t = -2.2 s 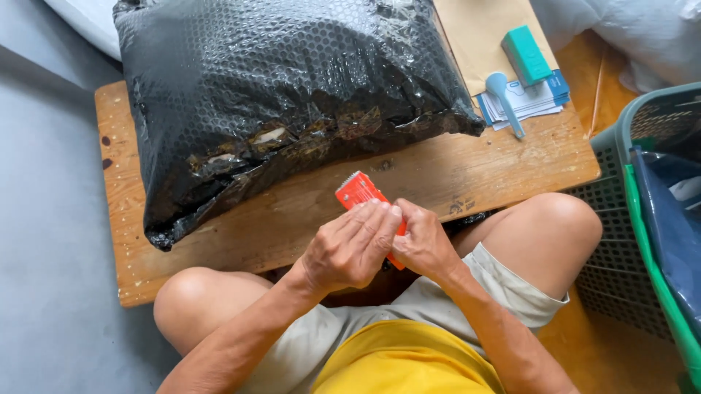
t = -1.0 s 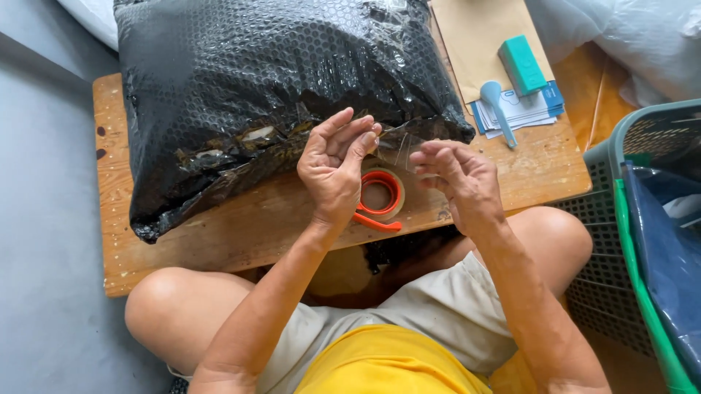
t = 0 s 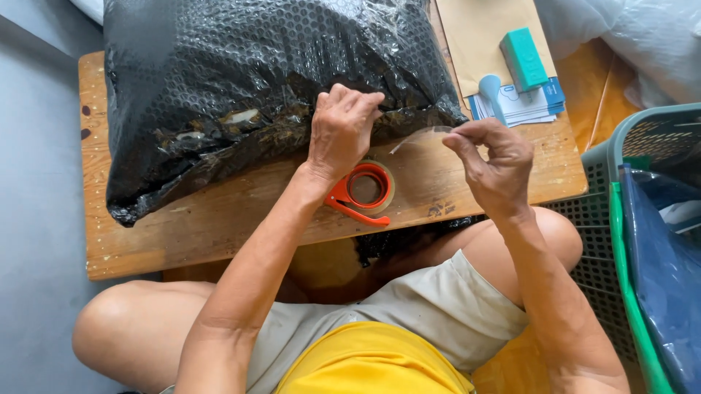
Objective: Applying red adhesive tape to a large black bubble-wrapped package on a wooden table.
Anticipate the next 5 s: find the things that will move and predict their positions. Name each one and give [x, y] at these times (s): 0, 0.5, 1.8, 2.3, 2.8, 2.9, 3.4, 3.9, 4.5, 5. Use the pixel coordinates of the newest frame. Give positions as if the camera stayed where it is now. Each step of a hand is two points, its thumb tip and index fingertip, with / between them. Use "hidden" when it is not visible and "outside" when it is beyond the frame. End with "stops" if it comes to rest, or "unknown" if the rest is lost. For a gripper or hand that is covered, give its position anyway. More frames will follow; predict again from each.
strip of clear tape: [418, 136] [400, 127] [396, 110] [387, 110] [395, 108] stops
left hand: [380, 106]/[385, 96] [381, 132]/[372, 90] [371, 107]/[352, 58] [375, 103]/[348, 60] [373, 98]/[348, 60] [382, 97]/[347, 44] [383, 99]/[339, 41] [361, 123]/[342, 42] [394, 113]/[343, 49] [404, 126]/[342, 45]
right hand: [444, 135]/[450, 135] [418, 132]/[422, 129] [418, 108]/[427, 107] [389, 96]/[429, 81] [411, 99]/[424, 92] [410, 95]/[446, 71] [416, 108]/[440, 73] [420, 111]/[446, 71] [412, 107]/[439, 76] [405, 123]/[437, 73]

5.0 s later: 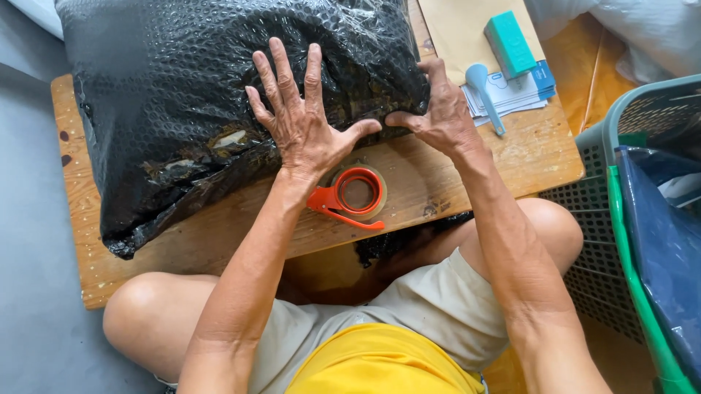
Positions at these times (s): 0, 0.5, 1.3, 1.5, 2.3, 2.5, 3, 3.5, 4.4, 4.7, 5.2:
red tape dispenser with tape roll: [352, 197] [352, 197] [352, 197] [352, 197] [352, 197] [352, 197] [352, 197] [352, 197] [352, 197] [352, 197] [325, 217]
left hand: [388, 125]/[316, 48] [364, 102]/[325, 51] [325, 133]/[290, 96] [211, 213]/[169, 201] [97, 263]/[90, 261] [95, 261]/[87, 251] [112, 251]/[105, 250] [93, 252]/[85, 255] [108, 239]/[94, 239] [112, 233]/[101, 238] [129, 281]/[116, 263]
right hand: [390, 123]/[418, 69] [402, 102]/[421, 80] [347, 79]/[366, 23] [322, 119]/[341, 52] [83, 267]/[88, 265] [85, 267]/[96, 265] [99, 255]/[107, 254] [71, 257]/[78, 249] [78, 240]/[99, 237] [162, 253]/[155, 223] [296, 251]/[313, 236]

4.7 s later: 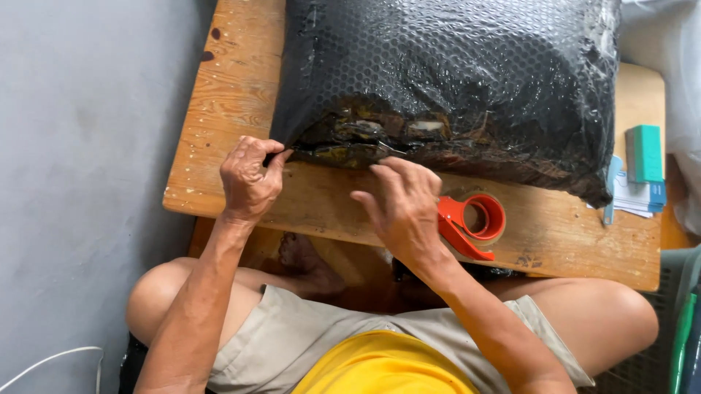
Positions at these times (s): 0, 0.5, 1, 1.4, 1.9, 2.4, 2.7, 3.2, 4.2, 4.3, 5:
red tape dispenser with tape roll: [471, 222] [448, 226] [424, 287] [425, 289] [425, 292] [444, 273] [490, 238] [487, 248] stops
strip of clear tape: hidden hidden hidden hidden [425, 242] [420, 229] [417, 220] [402, 232] [328, 219] [316, 204] [305, 178]
left hand: [290, 149]/[283, 149] [342, 205]/[330, 183] [425, 248]/[408, 236] [423, 236]/[402, 215] [424, 228]/[405, 202] outside [379, 224]/[380, 197] [381, 247]/[370, 211] [294, 163]/[289, 161] [294, 162]/[288, 163] [311, 162]/[297, 153]
right hand: [351, 192]/[372, 165] [436, 246]/[453, 240] [434, 300]/[431, 306] [432, 300]/[434, 309] [435, 302]/[439, 313] [453, 285]/[462, 272] [476, 251]/[495, 248] [420, 227]/[416, 224] [329, 204]/[336, 200] [317, 192]/[325, 187] [300, 159]/[306, 156]

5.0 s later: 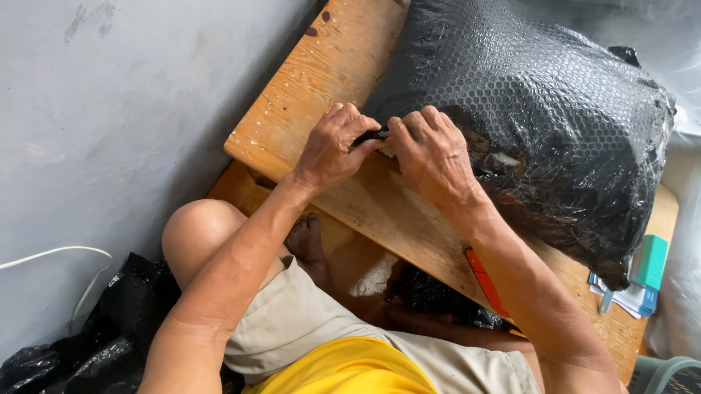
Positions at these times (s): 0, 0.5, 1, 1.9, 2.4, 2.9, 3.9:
strip of clear tape: [384, 149] [385, 142] [388, 148] [391, 140] [390, 130] [389, 130] [384, 129]
left hand: [385, 141]/[378, 128] [384, 141]/[382, 123] [384, 140]/[389, 124] [386, 134]/[379, 134] [393, 114]/[352, 137] [389, 107]/[353, 132] [372, 140]/[389, 119]
right hand: [390, 130]/[392, 131] [390, 152]/[409, 126] [389, 155]/[407, 132] [396, 115]/[415, 123] [408, 108]/[417, 97] [401, 123]/[409, 112] [387, 144]/[397, 123]

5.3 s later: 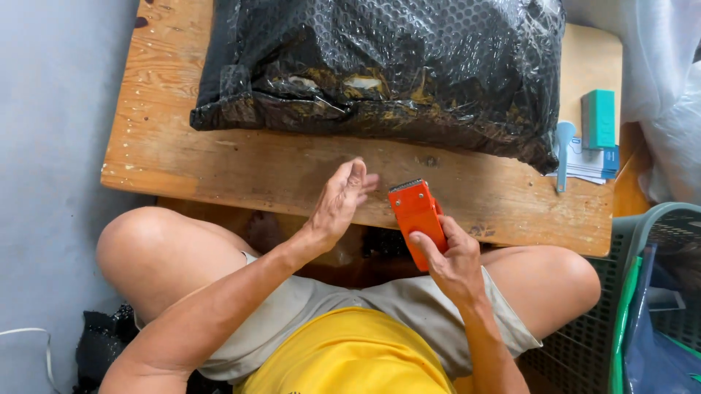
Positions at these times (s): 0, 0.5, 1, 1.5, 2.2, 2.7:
red tape dispenser with tape roll: [417, 223] [403, 255] [406, 253] [396, 253] [416, 262] [452, 202]
strip of clear tape: hidden hidden hidden hidden [405, 210] [406, 192]
left hand: [356, 163]/[363, 157] [400, 192]/[377, 169] [384, 185]/[389, 205] [385, 205]/[381, 184] [425, 252]/[443, 234] [381, 186]/[383, 140]
right hand: [410, 238]/[421, 226] [396, 266]/[396, 259] [401, 267]/[401, 256] [390, 266]/[391, 260] [406, 261]/[406, 259] [430, 218]/[449, 220]

